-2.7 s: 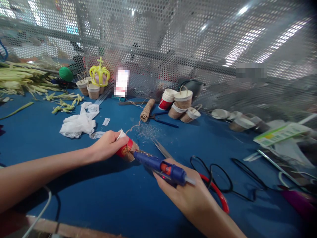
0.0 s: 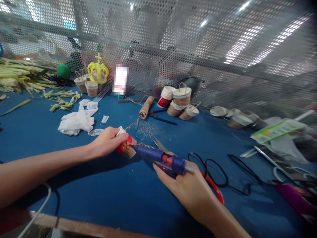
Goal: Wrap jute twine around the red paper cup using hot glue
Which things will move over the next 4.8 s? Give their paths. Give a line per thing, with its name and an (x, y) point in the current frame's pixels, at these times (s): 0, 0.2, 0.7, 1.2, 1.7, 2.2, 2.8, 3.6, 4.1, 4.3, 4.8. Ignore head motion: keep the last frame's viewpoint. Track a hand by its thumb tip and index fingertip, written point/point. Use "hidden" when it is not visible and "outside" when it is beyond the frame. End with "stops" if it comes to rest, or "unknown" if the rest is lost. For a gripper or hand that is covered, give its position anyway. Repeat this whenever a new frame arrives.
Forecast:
red paper cup partly wrapped in twine: (126, 144) (126, 144) (129, 145) (130, 147) (130, 151) (129, 155) (130, 162) (131, 167) (131, 169) (131, 169) (128, 147)
blue hot glue gun: (162, 159) (162, 161) (178, 148) (185, 128) (183, 138) stops
strand of jute twine: (133, 124) (133, 124) (133, 124) (133, 124) (133, 124) (150, 139) (150, 143) (146, 143) (142, 146) (142, 145) (144, 131)
left hand: (128, 136)/(130, 144) (128, 136)/(129, 144) (129, 138)/(122, 150) unknown
right hand: (156, 164)/(157, 169) (156, 164)/(156, 169) (164, 156)/(170, 167) (180, 129)/(183, 139) (147, 128)/(143, 138) (153, 127)/(151, 133) (153, 130)/(151, 138) (144, 137)/(145, 145) (140, 141)/(142, 151) (137, 142)/(140, 152) (145, 134)/(144, 139)

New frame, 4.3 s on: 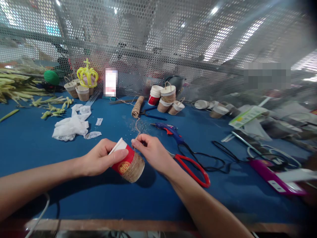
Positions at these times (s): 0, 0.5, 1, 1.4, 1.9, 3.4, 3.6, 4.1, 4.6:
red paper cup partly wrapped in twine: (128, 163) (124, 145) (123, 137) (123, 139) (123, 139) (124, 139) (124, 140) (124, 138) (120, 141)
strand of jute twine: (136, 141) (137, 129) (136, 124) stops
left hand: (128, 151)/(117, 166) (122, 130)/(122, 140) (121, 129)/(128, 130) (123, 131)/(128, 132) (119, 129)/(126, 131) (123, 147)/(125, 148) (123, 149)/(126, 149) (124, 148)/(130, 145) (124, 131)/(126, 137)
right hand: (132, 139)/(135, 148) (138, 131)/(138, 136) (131, 142)/(132, 137) (131, 142)/(133, 140) (131, 143)/(132, 137) (135, 136)/(136, 142) (134, 137)/(136, 143) (135, 136)/(137, 142) (131, 153)/(134, 157)

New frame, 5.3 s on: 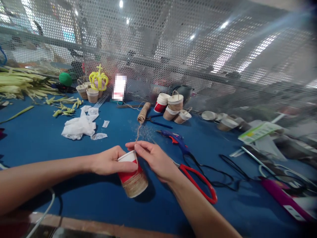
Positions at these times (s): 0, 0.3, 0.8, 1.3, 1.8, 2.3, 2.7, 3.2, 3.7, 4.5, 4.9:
red paper cup partly wrapped in twine: (132, 176) (131, 179) (128, 175) (128, 154) (128, 150) stops
blue hot glue gun: (176, 139) (176, 139) (176, 139) (175, 138) (176, 132) (164, 156) stops
strand of jute twine: (136, 141) (135, 144) (134, 138) (131, 127) stops
left hand: (137, 165)/(119, 170) (139, 163)/(123, 172) (138, 158)/(125, 166) (133, 142)/(125, 154) (131, 139)/(125, 154) (131, 139)/(131, 152) (132, 139)/(130, 152) (131, 140)/(130, 153) (130, 141)/(129, 154) (128, 143)/(125, 156) (128, 143)/(124, 157)
right hand: (134, 145)/(127, 147) (130, 150)/(130, 155) (133, 144)/(133, 145) (173, 137)/(174, 137) (166, 141)/(166, 145) (156, 163)/(163, 171) (156, 165)/(159, 170) (156, 164)/(158, 171) (157, 164)/(161, 173) stops

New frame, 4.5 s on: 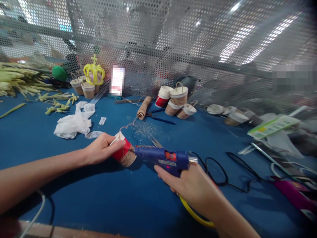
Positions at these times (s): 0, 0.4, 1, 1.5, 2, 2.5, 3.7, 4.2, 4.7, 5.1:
blue hot glue gun: (165, 159) (164, 160) (164, 162) (164, 152) (164, 151) (164, 152) (163, 163) (164, 154) (163, 149) (183, 126)
left hand: (124, 143)/(122, 157) (125, 143)/(121, 157) (124, 144)/(118, 159) (123, 144)/(111, 155) (123, 144)/(110, 155) (123, 143)/(113, 156) (125, 142)/(123, 157) (125, 142)/(121, 156) (124, 143)/(115, 156) (124, 142)/(113, 155)
right hand: (157, 165)/(162, 174) (156, 167)/(164, 175) (156, 168)/(162, 176) (156, 160)/(169, 173) (157, 161)/(169, 177) (156, 160)/(167, 173) (156, 171)/(161, 179) (157, 162)/(164, 172) (156, 157)/(161, 169) (176, 130)/(179, 138)

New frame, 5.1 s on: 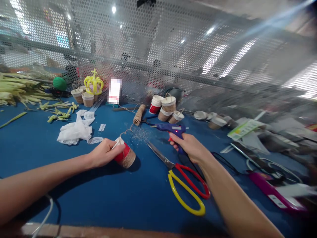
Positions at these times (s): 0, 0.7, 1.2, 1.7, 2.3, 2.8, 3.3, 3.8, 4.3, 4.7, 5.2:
red paper cup partly wrapped in twine: (124, 154) (125, 159) (129, 162) (130, 165) (128, 163) (130, 165) (130, 166) (130, 166) (130, 162) (127, 148) (128, 148)
blue hot glue gun: (172, 130) (170, 141) stops
strand of jute twine: (127, 130) (124, 131) (142, 147) (141, 152) (141, 155) (141, 152) (139, 152) (138, 151) (139, 142) (136, 133) (136, 133)
left hand: (125, 145)/(115, 157) (124, 149)/(112, 157) (131, 147)/(122, 162) (133, 150)/(125, 165) (131, 149)/(122, 164) (131, 152)/(120, 167) (130, 154)/(119, 169) (129, 156)/(116, 169) (129, 146)/(124, 162) (125, 138)/(131, 145) (128, 144)/(133, 146)
right hand: (167, 134)/(170, 140) (114, 139)/(112, 139) (142, 138)/(137, 143) (142, 150)/(140, 153) (142, 151)/(143, 156) (141, 147)/(140, 150) (139, 150)/(137, 152) (137, 151)/(135, 156) (139, 145)/(136, 153) (135, 150)/(138, 141) (134, 153)/(137, 143)

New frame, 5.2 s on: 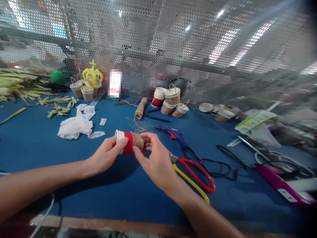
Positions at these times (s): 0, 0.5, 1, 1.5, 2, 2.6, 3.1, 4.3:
red paper cup partly wrapped in twine: (130, 142) (130, 142) (130, 143) (134, 143) (128, 146) (131, 161) (131, 169) (126, 144)
blue hot glue gun: (174, 134) (174, 134) (174, 134) (174, 134) (174, 134) (174, 134) (174, 134) (179, 121)
strand of jute twine: (138, 127) (138, 127) (138, 127) (138, 127) (138, 127) (135, 134) (131, 135) (132, 128)
left hand: (130, 138)/(135, 140) (129, 140)/(135, 141) (130, 141)/(136, 141) (128, 149)/(137, 149) (129, 138)/(132, 145) (134, 155)/(126, 166) (137, 159)/(132, 171) (127, 136)/(122, 149)
right hand: (136, 147)/(139, 137) (136, 148)/(140, 138) (136, 148)/(141, 138) (146, 135)/(146, 133) (131, 151)/(134, 137) (144, 135)/(131, 138) (145, 139)/(130, 139) (173, 129)/(175, 133)

